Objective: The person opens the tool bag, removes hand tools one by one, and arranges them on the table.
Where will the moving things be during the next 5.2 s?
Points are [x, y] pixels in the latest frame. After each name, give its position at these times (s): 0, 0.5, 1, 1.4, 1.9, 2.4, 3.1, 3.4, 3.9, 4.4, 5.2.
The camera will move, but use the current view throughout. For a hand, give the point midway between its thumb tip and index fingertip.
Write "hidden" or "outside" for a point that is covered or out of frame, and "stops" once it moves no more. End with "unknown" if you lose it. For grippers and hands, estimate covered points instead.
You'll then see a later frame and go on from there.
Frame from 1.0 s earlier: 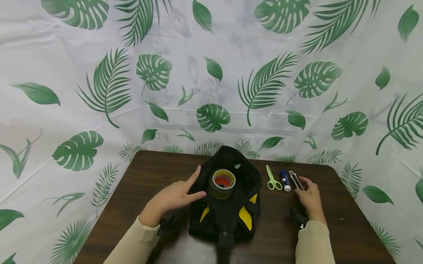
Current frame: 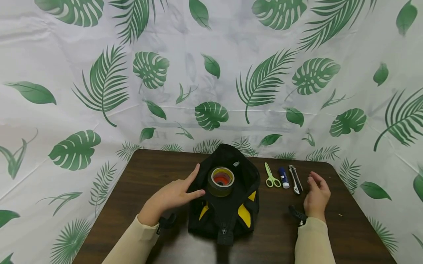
right hand: [312, 173] [330, 178] [306, 162] [292, 154] [248, 157] [218, 160] [216, 171] [217, 174] [221, 177] [223, 177] [223, 170]

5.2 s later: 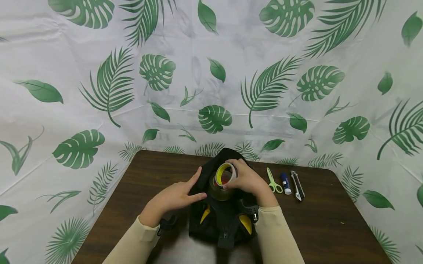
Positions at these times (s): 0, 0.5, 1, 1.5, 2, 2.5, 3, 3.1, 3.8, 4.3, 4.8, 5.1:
thin white tape roll with yellow core: [226, 175] [228, 171] [241, 161] [279, 156] [298, 167] [317, 177] [318, 186] [318, 187] [317, 185] stops
right hand: [226, 174] [229, 169] [244, 161] [281, 158] [301, 167] [319, 176] [324, 185] [323, 186] [323, 188] [327, 186] [335, 182] [333, 178]

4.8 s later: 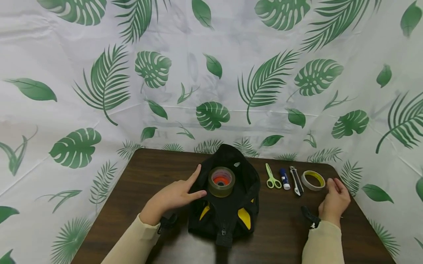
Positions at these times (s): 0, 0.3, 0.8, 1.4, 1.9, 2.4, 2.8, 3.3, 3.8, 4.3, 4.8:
right hand: [333, 177] [331, 173] [310, 169] [280, 157] [238, 164] [213, 167] [216, 167] [218, 172] [220, 177] [222, 179] [219, 175]

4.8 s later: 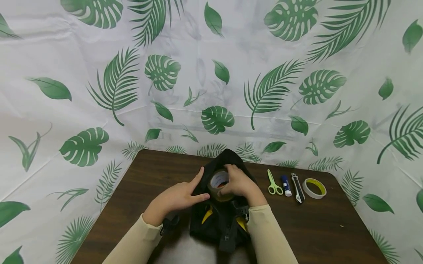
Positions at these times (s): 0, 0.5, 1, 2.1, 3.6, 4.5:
wide clear packing tape roll: [222, 185] [225, 176] [247, 173] [325, 205] [327, 208] [329, 208]
right hand: [223, 178] [228, 171] [250, 170] [331, 200] [341, 205] [332, 195]

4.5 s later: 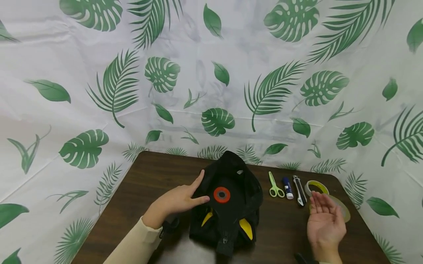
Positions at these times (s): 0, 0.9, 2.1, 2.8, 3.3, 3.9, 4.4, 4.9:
small orange tape roll: [221, 194] [221, 194] [221, 194] [221, 195] [221, 192] [221, 177] [231, 171] [269, 176]
right hand: [334, 199] [296, 167] [221, 177] [222, 192] [223, 191] [223, 170] [237, 163] [278, 170]

